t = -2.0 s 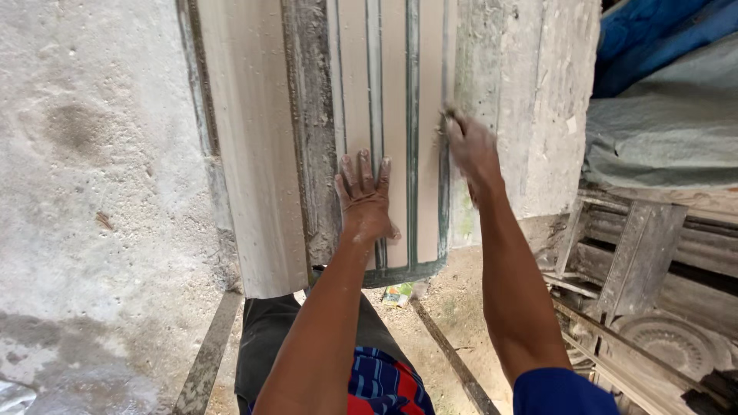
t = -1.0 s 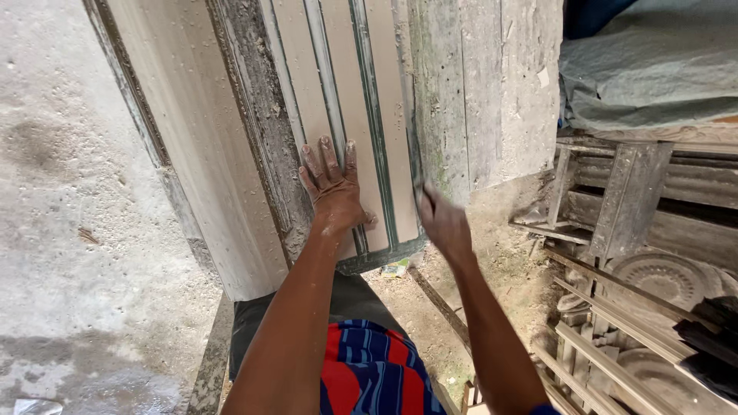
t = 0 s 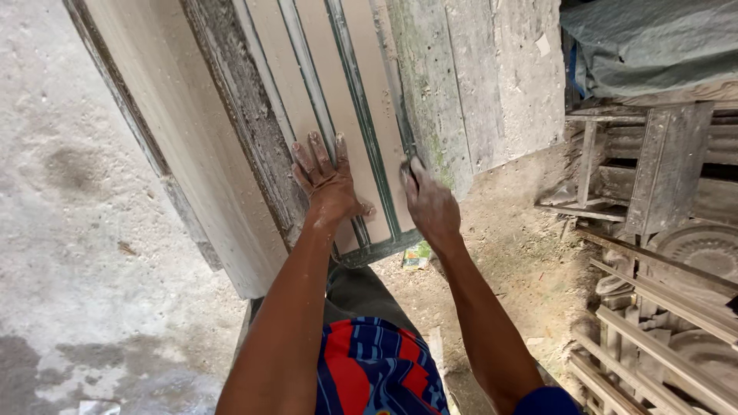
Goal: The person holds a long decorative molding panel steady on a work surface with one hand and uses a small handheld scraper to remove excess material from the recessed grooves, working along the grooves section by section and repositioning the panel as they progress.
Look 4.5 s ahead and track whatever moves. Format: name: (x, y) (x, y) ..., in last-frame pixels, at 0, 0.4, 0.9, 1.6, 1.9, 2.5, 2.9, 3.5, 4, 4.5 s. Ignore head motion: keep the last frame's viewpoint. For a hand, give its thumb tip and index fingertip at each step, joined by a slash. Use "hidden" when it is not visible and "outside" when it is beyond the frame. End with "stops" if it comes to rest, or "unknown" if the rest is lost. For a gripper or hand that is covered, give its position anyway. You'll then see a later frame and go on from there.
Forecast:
small red-handled scraper: (411, 168) (398, 120) (399, 87) (410, 48) (409, 49) (405, 5) (411, 99) (404, 40) (407, 50) (406, 70)
left hand: (377, 214)/(337, 136) (374, 214)/(333, 135) (383, 215)/(343, 137) (388, 213)/(350, 135) (387, 213)/(352, 136) (370, 63)/(337, 18) (366, 68)/(333, 21) (372, 78)/(340, 32) stops
right hand: (406, 185)/(419, 170) (394, 121)/(397, 114) (395, 82)/(400, 83) (408, 48)/(409, 59) (408, 50)/(404, 53) (397, 2)/(399, 12) (411, 99)/(415, 90) (409, 35)/(404, 41) (406, 46)/(408, 43) (405, 66)/(410, 55)

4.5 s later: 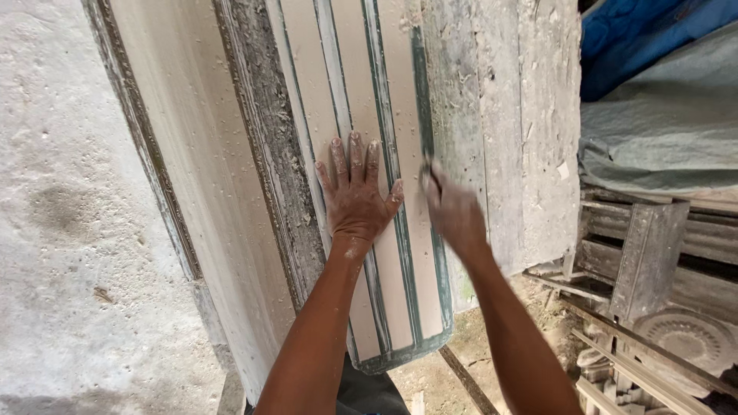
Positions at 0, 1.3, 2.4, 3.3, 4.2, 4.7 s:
small red-handled scraper: (431, 176) (461, 332) (415, 293) (399, 159) (395, 84) (395, 87)
left hand: (398, 183)/(373, 140) (400, 182)/(373, 138) (381, 201)/(360, 169) (370, 208)/(367, 181) (384, 210)/(376, 184) (390, 210)/(381, 181)
right hand: (433, 176)/(436, 162) (453, 325)/(452, 305) (414, 310)/(413, 292) (397, 171)/(402, 152) (397, 88)/(401, 73) (391, 92)/(397, 63)

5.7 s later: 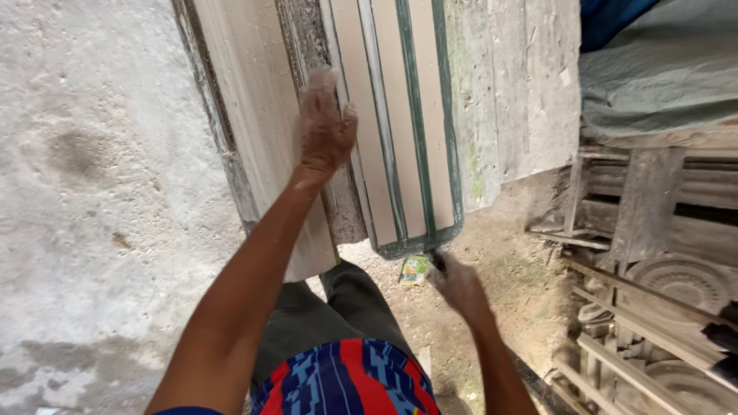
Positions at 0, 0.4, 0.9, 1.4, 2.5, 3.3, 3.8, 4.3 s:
small red-handled scraper: (438, 262) (408, 252) (407, 232) (402, 202) (395, 136) (379, 60) (378, 33) outside
left hand: (345, 100)/(329, 63) (331, 143)/(288, 88) (324, 130)/(283, 74) (309, 105)/(264, 63) (296, 100)/(260, 64) (295, 112)/(261, 77) (296, 119)/(265, 82) (301, 122)/(268, 86)
right hand: (436, 277)/(443, 261) (402, 263)/(408, 241) (405, 244)/(408, 221) (398, 209)/(401, 194) (396, 147)/(398, 127) (375, 61)/(380, 56) (375, 32)/(383, 43) outside

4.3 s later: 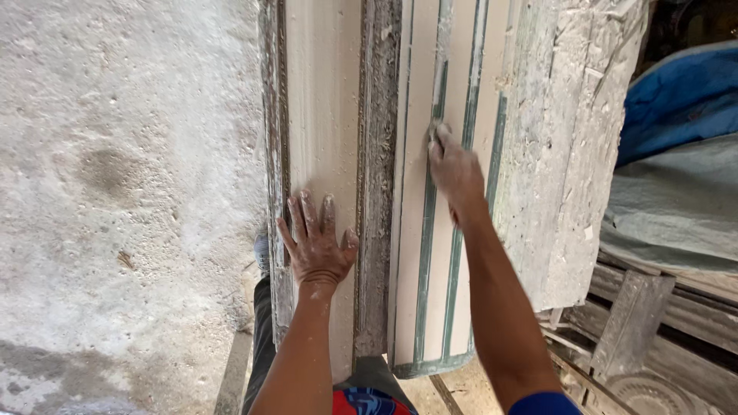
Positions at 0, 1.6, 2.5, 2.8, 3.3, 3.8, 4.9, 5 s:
small red-handled scraper: (437, 137) (445, 55) (425, 260) (424, 393) (423, 367) (395, 354) (402, 281) (403, 256)
left hand: (347, 229)/(326, 192) (344, 226)/(322, 189) (351, 214)/(325, 176) (349, 208)/(327, 173) (347, 230)/(325, 193) (346, 228)/(327, 194) stops
right hand: (439, 144)/(440, 127) (445, 68)/(451, 57) (441, 280)/(422, 251) (422, 401)/(422, 384) (417, 385)/(425, 361) (390, 365)/(396, 340) (396, 292)/(402, 276) (397, 273)/(406, 255)

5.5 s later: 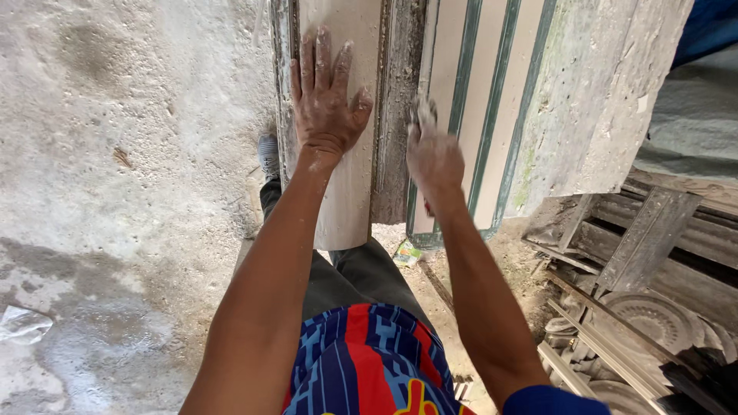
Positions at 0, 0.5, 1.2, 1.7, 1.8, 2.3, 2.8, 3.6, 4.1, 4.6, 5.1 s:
small red-handled scraper: (423, 116) (429, 91) (442, 62) outside (449, 10) outside outside outside (437, 57) (435, 116) (429, 164)
left hand: (360, 87)/(347, 40) (364, 84)/(350, 38) (367, 87)/(353, 41) (368, 91)/(356, 41) (370, 91)/(357, 42) (369, 94)/(356, 50) (372, 97)/(357, 57) (376, 104)/(362, 65) (378, 105)/(365, 62) (377, 93)/(364, 48) (373, 85)/(361, 36)
right hand: (412, 131)/(426, 138) (423, 97)/(430, 78) (439, 74)/(447, 47) outside (445, 18)/(451, 4) outside outside outside (429, 53)/(439, 30) (429, 128)/(434, 107) (427, 178)/(432, 165)

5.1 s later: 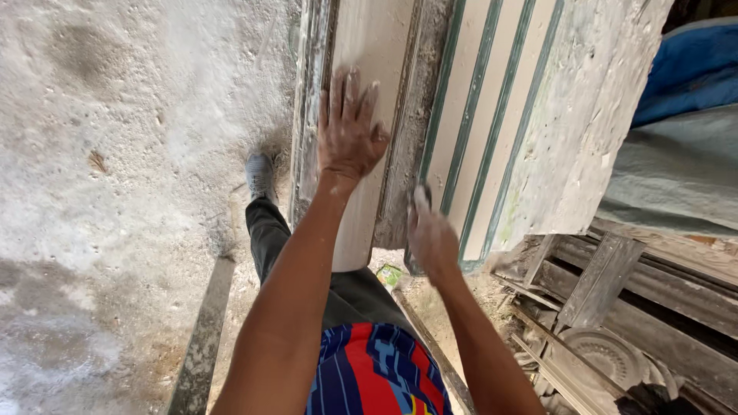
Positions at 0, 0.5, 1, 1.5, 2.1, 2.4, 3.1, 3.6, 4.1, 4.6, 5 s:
small red-handled scraper: (420, 198) (400, 276) (420, 158) (418, 222) (426, 256) (416, 246) (425, 150) (469, 4) outside (466, 39) (462, 12)
left hand: (378, 124)/(372, 81) (365, 117)/(361, 75) (375, 149)/(362, 104) (375, 215)/(373, 148) (356, 227)/(354, 159) (338, 234)/(334, 168) outside outside outside outside outside
right hand: (417, 212)/(421, 199) (396, 289)/(404, 268) (407, 168)/(415, 157) (404, 232)/(418, 215) (416, 257)/(419, 234) (408, 252)/(417, 239) (415, 156)/(424, 146) (460, 12)/(463, 7) outside (458, 48)/(467, 38) (456, 24)/(462, 19)

